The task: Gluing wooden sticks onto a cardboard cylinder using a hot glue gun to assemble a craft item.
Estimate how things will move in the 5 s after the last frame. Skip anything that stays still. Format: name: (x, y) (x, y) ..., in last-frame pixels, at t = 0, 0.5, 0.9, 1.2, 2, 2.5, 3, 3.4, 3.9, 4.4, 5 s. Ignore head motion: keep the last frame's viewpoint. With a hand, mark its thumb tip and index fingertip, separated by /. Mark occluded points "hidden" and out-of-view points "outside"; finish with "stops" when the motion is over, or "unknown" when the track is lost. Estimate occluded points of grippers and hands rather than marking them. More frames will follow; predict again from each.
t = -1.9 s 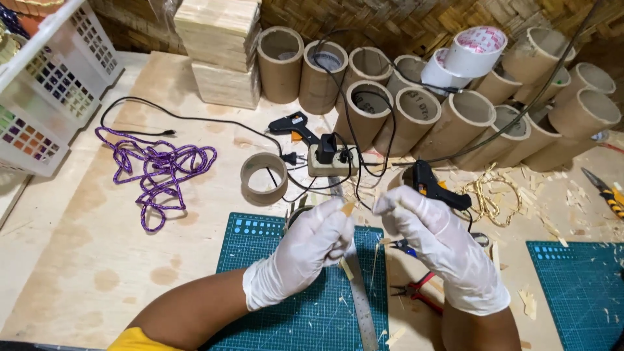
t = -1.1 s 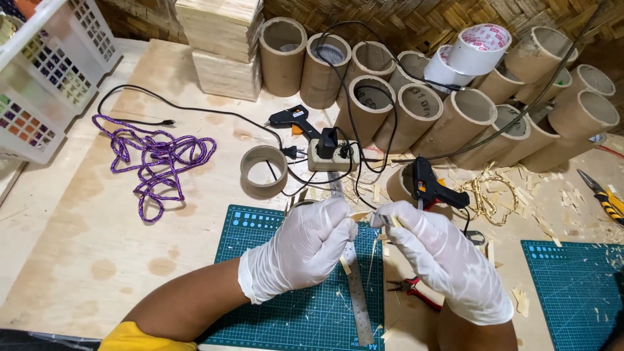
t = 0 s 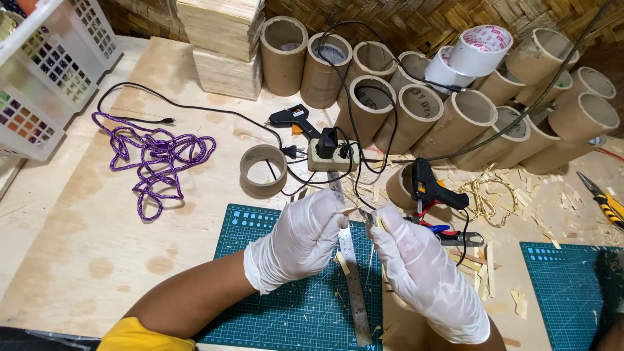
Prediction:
small pointed wooden stick: (348, 211) (334, 193) (350, 210) (350, 214) (353, 219) (348, 204) (358, 206) (365, 221) (357, 213) (356, 213) (357, 218)
pale yellow utility knife: (376, 220) (380, 210) (382, 218) (381, 220) (376, 222) (371, 204) (408, 202) (421, 227) (417, 223) (378, 220) (383, 220)
left hand: (338, 214)/(340, 226) (326, 195)/(336, 218) (343, 213)/(347, 231) (342, 215)/(340, 237) (350, 223)/(331, 244) (347, 206)/(325, 230) (349, 207)/(351, 235) (363, 233)/(364, 219) (348, 212)/(345, 233) (342, 217)/(339, 229) (344, 220)/(344, 232)
right hand: (384, 246)/(386, 210) (385, 218)/(366, 208) (388, 229)/(377, 202) (387, 234)/(381, 203) (382, 230)/(374, 210) (380, 219)/(379, 194) (382, 217)/(370, 206) (374, 226)/(377, 214) (391, 225)/(378, 207) (393, 226)/(366, 199) (397, 238)/(378, 206)

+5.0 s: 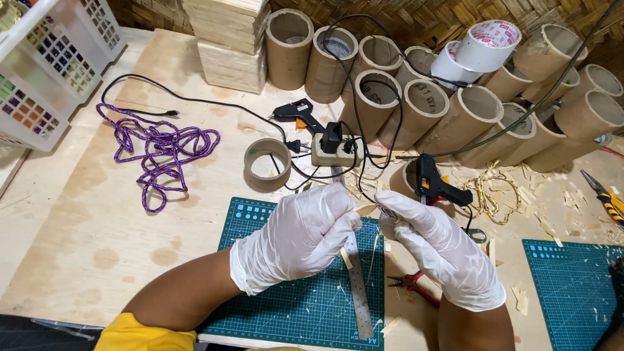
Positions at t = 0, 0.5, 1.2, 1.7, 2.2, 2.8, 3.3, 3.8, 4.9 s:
small pointed wooden stick: (365, 211) (363, 208) (365, 215) (359, 202) (380, 219) (360, 198) (360, 196) hidden (368, 209)
pale yellow utility knife: (389, 214) (392, 215) (390, 218) (408, 197) (413, 208) (382, 211) (384, 209) (411, 196) (386, 219)
left hand: (352, 212)/(351, 224) (356, 205)/(361, 229) (363, 215)/(366, 242) (352, 209)/(360, 229) (370, 227)/(368, 244) (349, 206)/(350, 206) (348, 204)/(346, 206) (341, 200)/(341, 211) (364, 230)/(339, 249)
right hand: (403, 231)/(384, 200) (392, 221)/(374, 193) (385, 216)/(375, 214) (397, 209)/(375, 199) (388, 211)/(388, 217) (387, 232)/(377, 191) (389, 223)/(383, 198) (411, 203)/(402, 213) (392, 222)/(381, 216)

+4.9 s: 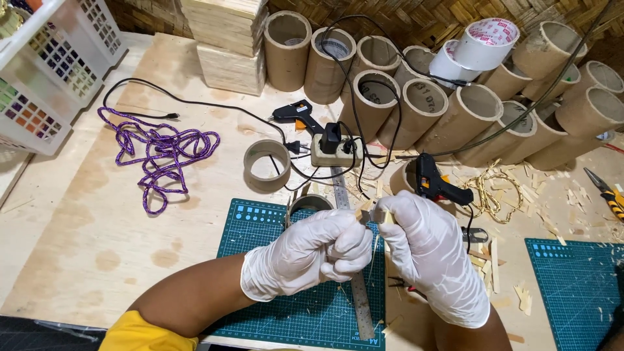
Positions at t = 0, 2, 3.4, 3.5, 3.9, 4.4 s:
pale yellow utility knife: (382, 217) (395, 215) (382, 217) (382, 216) (384, 214) (410, 200)
left hand: (359, 229)/(335, 248) (355, 214)/(360, 247) (353, 207)/(353, 214) (352, 208)/(346, 220) (351, 198)/(345, 207) (345, 195)/(341, 206)
right hand: (388, 221)/(377, 215) (399, 216)/(384, 217) (386, 224)/(372, 224) (384, 227)/(376, 219) (389, 237)/(395, 202) (415, 203)/(423, 207)

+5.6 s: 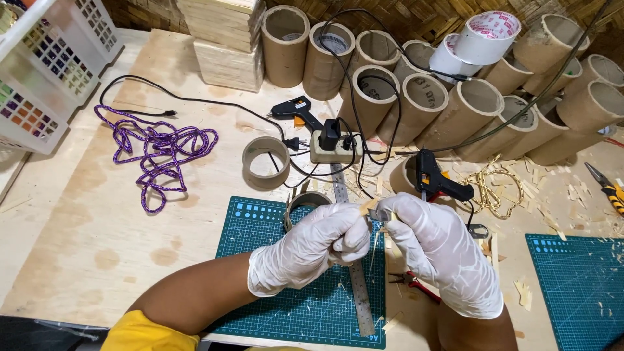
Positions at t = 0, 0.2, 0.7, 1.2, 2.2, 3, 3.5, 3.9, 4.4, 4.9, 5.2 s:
pale yellow utility knife: (385, 215) (386, 216) (391, 209) (393, 217) (429, 181) (400, 207) (379, 214) (379, 212) (400, 207) (379, 221) (385, 213)
left hand: (361, 215)/(346, 245) (362, 216)/(345, 246) (364, 231)/(342, 258) (356, 212)/(357, 248) (357, 213)/(355, 251) (369, 210)/(375, 229) (353, 204)/(356, 228) (353, 203)/(349, 232) (348, 202)/(343, 234) (353, 209)/(349, 240) (354, 209)/(345, 240)
right hand: (392, 224)/(380, 207) (391, 225)/(379, 208) (401, 205)/(393, 205) (398, 220)/(389, 223) (429, 192)/(412, 188) (381, 219)/(378, 214) (383, 211)/(377, 224) (381, 215)/(378, 212) (404, 203)/(391, 211) (385, 225)/(387, 228) (389, 217)/(391, 216)

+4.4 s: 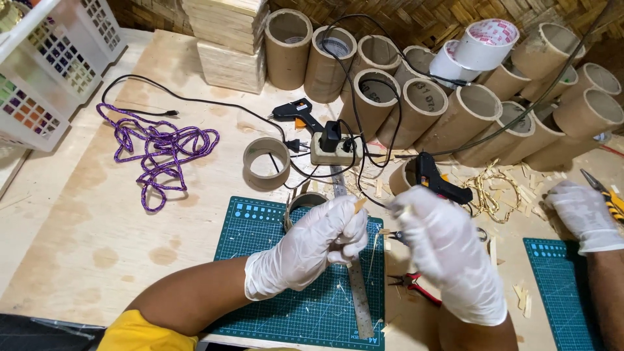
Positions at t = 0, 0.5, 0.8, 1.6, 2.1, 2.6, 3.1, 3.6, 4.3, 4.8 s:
small pointed wooden stick: (359, 205) (364, 212) (364, 213) (375, 234) (381, 216) (377, 219) (365, 205) (363, 209) (368, 218) (364, 209)
pale yellow utility knife: (402, 211) (380, 224) (387, 216) (412, 215) (410, 203) (414, 217) (392, 213) (386, 216) (392, 217) (390, 204)
left hand: (351, 204)/(345, 236) (356, 212)/(351, 242) (357, 211)/(347, 242) (374, 223)/(373, 256) (372, 226)/(376, 249) (371, 228)/(378, 250) (362, 210)/(366, 240) (361, 210)/(358, 247) (364, 226)/(363, 259) (358, 216)/(353, 251)
right hand: (406, 207)/(392, 215) (386, 228)/(388, 231) (392, 220)/(393, 219) (392, 217)/(388, 218) (404, 210)/(384, 205) (385, 215)/(380, 211) (387, 216)/(373, 213) (387, 215)/(370, 212) (396, 224)/(384, 218) (396, 212)/(382, 198)

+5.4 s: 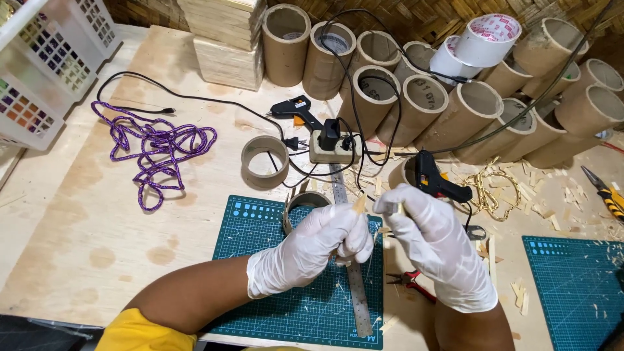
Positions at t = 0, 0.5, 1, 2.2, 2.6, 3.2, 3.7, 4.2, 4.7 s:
small pointed wooden stick: (359, 205) (363, 209) (364, 216) (366, 209) (363, 208) (362, 200) (355, 190) (365, 209) (366, 210)
pale yellow utility knife: (394, 209) (379, 222) (383, 223) (405, 206) (385, 216) (392, 203) (414, 195) (388, 215) (386, 222)
left hand: (356, 217)/(349, 248) (356, 216)/(343, 255) (356, 226)/(341, 260) (356, 215)/(342, 233) (356, 209)/(344, 218) (358, 206)/(347, 211) (351, 197)/(350, 227) (362, 214)/(351, 250) (358, 217)/(343, 251)
right hand: (395, 214)/(381, 212) (379, 230)/(371, 224) (383, 229)/(373, 225) (399, 208)/(380, 209) (386, 221)/(383, 214) (393, 210)/(397, 211) (415, 195)/(400, 203) (392, 223)/(383, 204) (393, 231)/(383, 206)

